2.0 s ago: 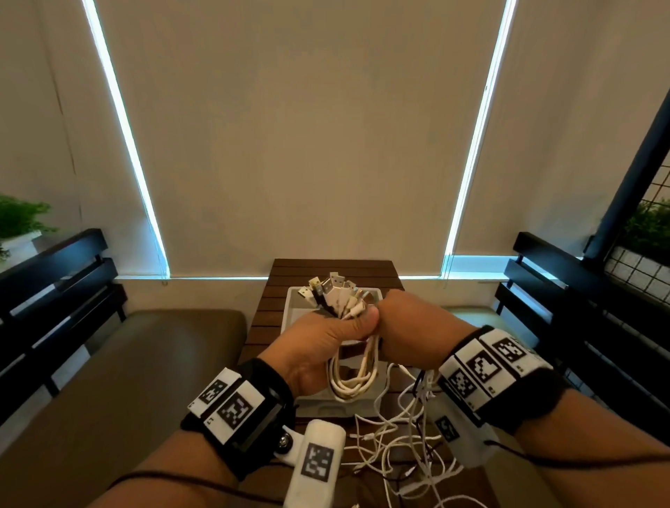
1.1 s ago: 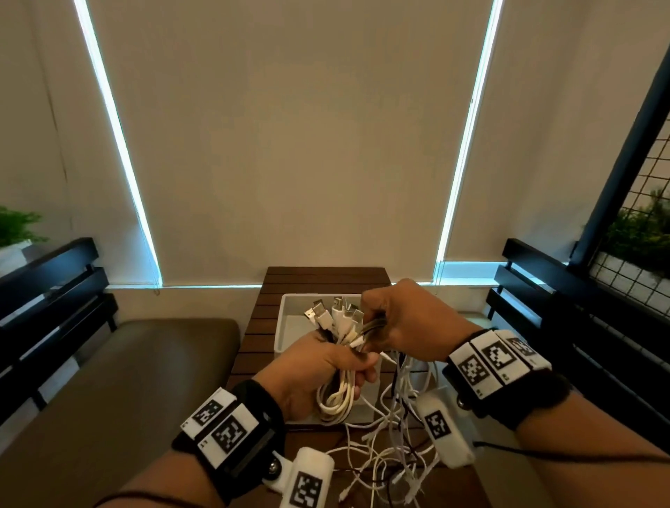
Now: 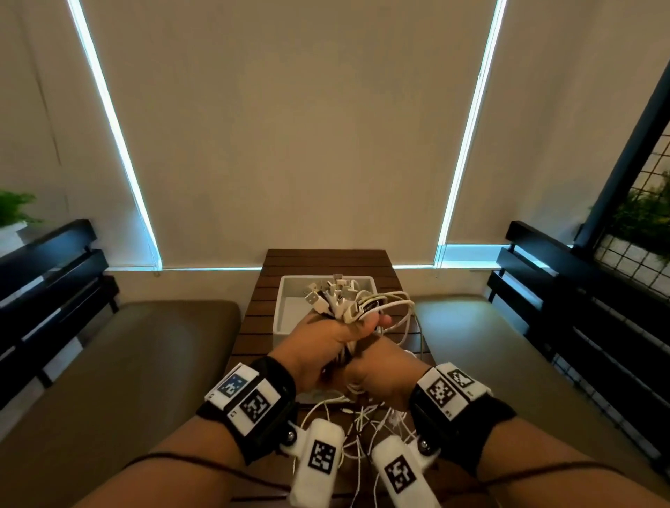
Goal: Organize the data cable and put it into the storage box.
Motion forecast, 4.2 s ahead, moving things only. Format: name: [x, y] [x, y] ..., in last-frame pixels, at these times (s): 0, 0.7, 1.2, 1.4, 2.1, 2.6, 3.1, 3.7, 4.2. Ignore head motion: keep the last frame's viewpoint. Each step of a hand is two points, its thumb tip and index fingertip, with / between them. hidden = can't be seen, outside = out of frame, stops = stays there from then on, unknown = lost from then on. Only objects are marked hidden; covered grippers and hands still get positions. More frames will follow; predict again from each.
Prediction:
bundle of white and black data cables: [343, 327] [348, 336] [344, 338] [339, 339] [324, 331] [325, 331] [342, 341] [347, 339] [352, 338]
left hand: [375, 315]/[385, 319] [375, 322]/[383, 330] [385, 332]/[391, 344] [368, 331]/[372, 340] [359, 338]/[360, 337] [349, 298]/[343, 324] [366, 301]/[379, 317] [370, 299]/[380, 305] [373, 311]/[381, 310]
right hand: [327, 378]/[314, 352] [316, 398]/[309, 392] [339, 385]/[332, 373] [323, 417]/[326, 377] [355, 339]/[351, 334] [365, 287]/[357, 322] [366, 292]/[342, 305] [359, 298]/[347, 314] [364, 301]/[352, 307]

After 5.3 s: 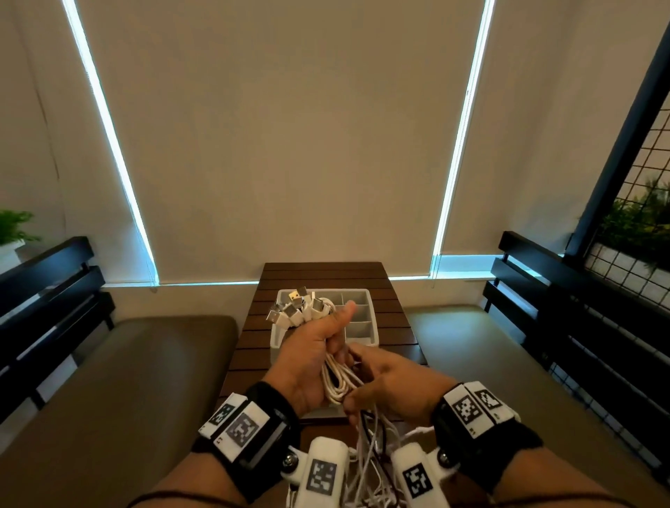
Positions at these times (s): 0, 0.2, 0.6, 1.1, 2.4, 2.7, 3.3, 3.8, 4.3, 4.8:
bundle of white and black data cables: [327, 351] [331, 349] [335, 348] [339, 348] [339, 353] [343, 353] [325, 354] [315, 346] [319, 341] [323, 347]
left hand: [354, 306]/[331, 336] [360, 313]/[354, 341] [359, 321]/[361, 338] [368, 321]/[379, 335] [367, 318]/[358, 347] [359, 319]/[366, 333] [336, 318]/[351, 332] [315, 296]/[319, 327] [330, 294]/[328, 325] [332, 300]/[329, 335]
right hand: [343, 402]/[326, 367] [326, 407]/[316, 363] [335, 397]/[332, 382] [324, 409]/[308, 385] [333, 421]/[322, 395] [341, 410]/[344, 401] [328, 390]/[328, 366] [338, 415]/[339, 408] [326, 413]/[326, 392] [327, 409]/[338, 420]

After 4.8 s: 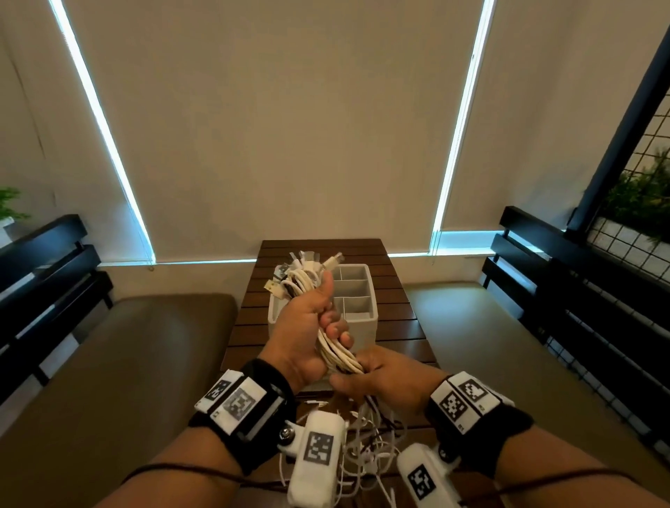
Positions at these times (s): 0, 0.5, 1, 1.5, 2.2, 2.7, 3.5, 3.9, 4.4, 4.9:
bundle of white and black data cables: [320, 319] [322, 327] [346, 347] [342, 359] [335, 365] [342, 338] [342, 326] [342, 328] [321, 336] [317, 341]
left hand: [329, 272]/[326, 307] [355, 304]/[343, 318] [375, 385]/[379, 352] [359, 382]/[367, 376] [360, 370]/[363, 369] [369, 333]/[371, 334] [373, 316]/[368, 312] [370, 322]/[378, 332] [341, 308]/[340, 336] [349, 335]/[340, 356]
right hand: [326, 381]/[336, 392] [359, 366]/[368, 364] [355, 364]/[357, 351] [375, 361]/[370, 346] [389, 305]/[403, 302] [324, 408]/[311, 367] [335, 398]/[331, 375] [329, 382]/[328, 337] [335, 364]/[342, 337] [343, 357]/[332, 309]

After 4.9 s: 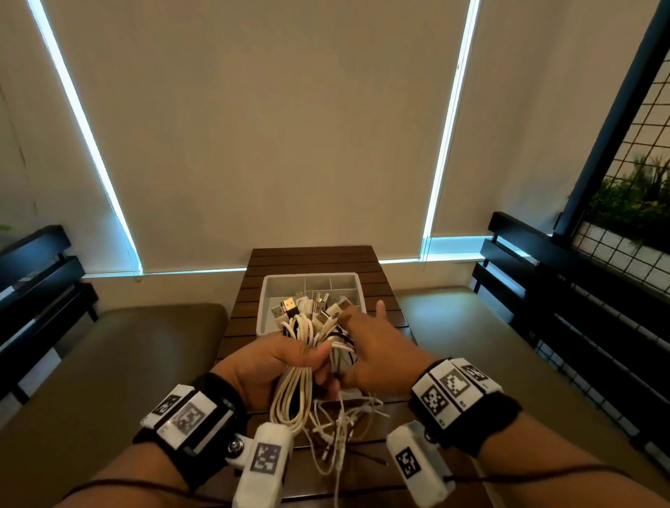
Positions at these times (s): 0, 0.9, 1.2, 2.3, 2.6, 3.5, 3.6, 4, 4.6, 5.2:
bundle of white and black data cables: [304, 356] [294, 350] [293, 348] [304, 339] [302, 349] [324, 349] [326, 346] [325, 349] [325, 340] [329, 335]
left hand: [335, 350]/[327, 372] [325, 347]/[311, 361] [330, 334]/[333, 346] [333, 321]/[341, 328] [332, 332]/[326, 349] [345, 327]/[355, 331] [348, 325]/[351, 327] [348, 332]/[353, 323] [343, 322]/[355, 316] [354, 320]/[359, 328]
right hand: [331, 371]/[319, 321] [335, 351]/[328, 341] [343, 323]/[336, 320] [340, 327]/[334, 332] [338, 323]/[338, 333] [346, 324]/[343, 324] [344, 326]/[345, 327] [342, 330]/[345, 328] [337, 328]/[350, 320] [314, 382]/[310, 347]

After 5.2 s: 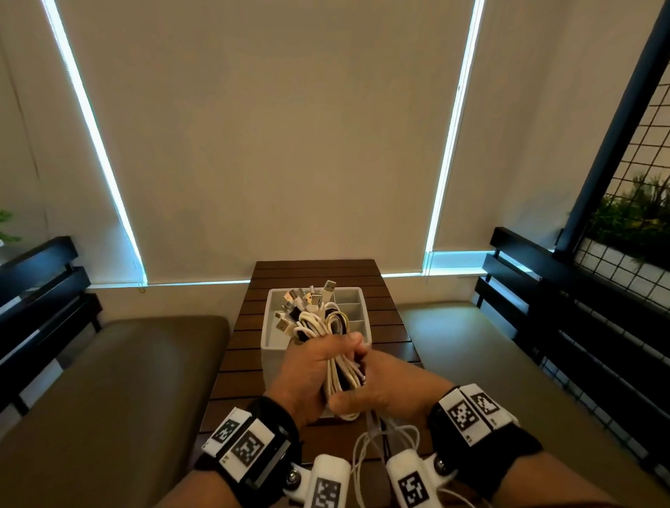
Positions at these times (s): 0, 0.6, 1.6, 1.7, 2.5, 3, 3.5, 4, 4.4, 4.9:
bundle of white and black data cables: [335, 351] [334, 344] [342, 356] [343, 351] [334, 334] [344, 330] [335, 334] [329, 333] [343, 355] [348, 362]
left hand: [359, 336]/[364, 344] [362, 329]/[372, 322] [370, 347]/[367, 336] [372, 338]/[371, 327] [366, 319]/[369, 324] [382, 331]/[381, 322] [358, 319]/[369, 326] [351, 316]/[357, 330] [374, 357]/[369, 354] [382, 365]/[383, 355]
right hand: [320, 398]/[316, 362] [331, 409]/[319, 370] [342, 418]/[335, 403] [346, 411]/[336, 382] [341, 391]/[343, 333] [354, 384]/[339, 367] [343, 383]/[337, 337] [343, 352]/[356, 348] [368, 309]/[368, 312] [364, 331]/[351, 323]

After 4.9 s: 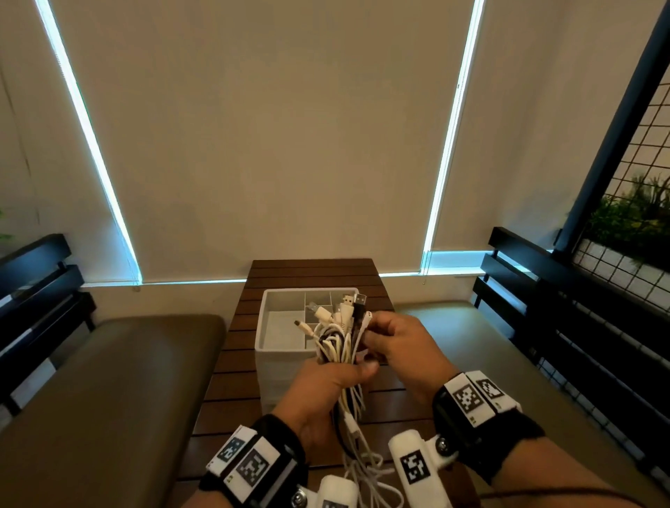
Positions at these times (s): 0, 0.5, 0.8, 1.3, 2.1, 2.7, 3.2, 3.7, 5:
bundle of white and black data cables: [343, 367] [331, 345] [330, 358] [341, 358] [349, 376] [343, 374] [360, 384] [364, 398] [334, 364]
left hand: [378, 370]/[379, 360] [362, 328]/[355, 334] [363, 339]/[347, 352] [370, 367]/[371, 362] [374, 408]/[377, 385] [354, 401]/[366, 401] [377, 417]/[391, 389] [387, 444]/[405, 413] [377, 376]/[373, 369]
right hand: [360, 335]/[346, 326] [332, 415]/[324, 385] [361, 432]/[359, 419] [367, 366]/[372, 361] [371, 367]/[385, 357] [365, 351]/[376, 313] [343, 341]/[333, 356] [347, 354]/[345, 351] [336, 418]/[323, 390]

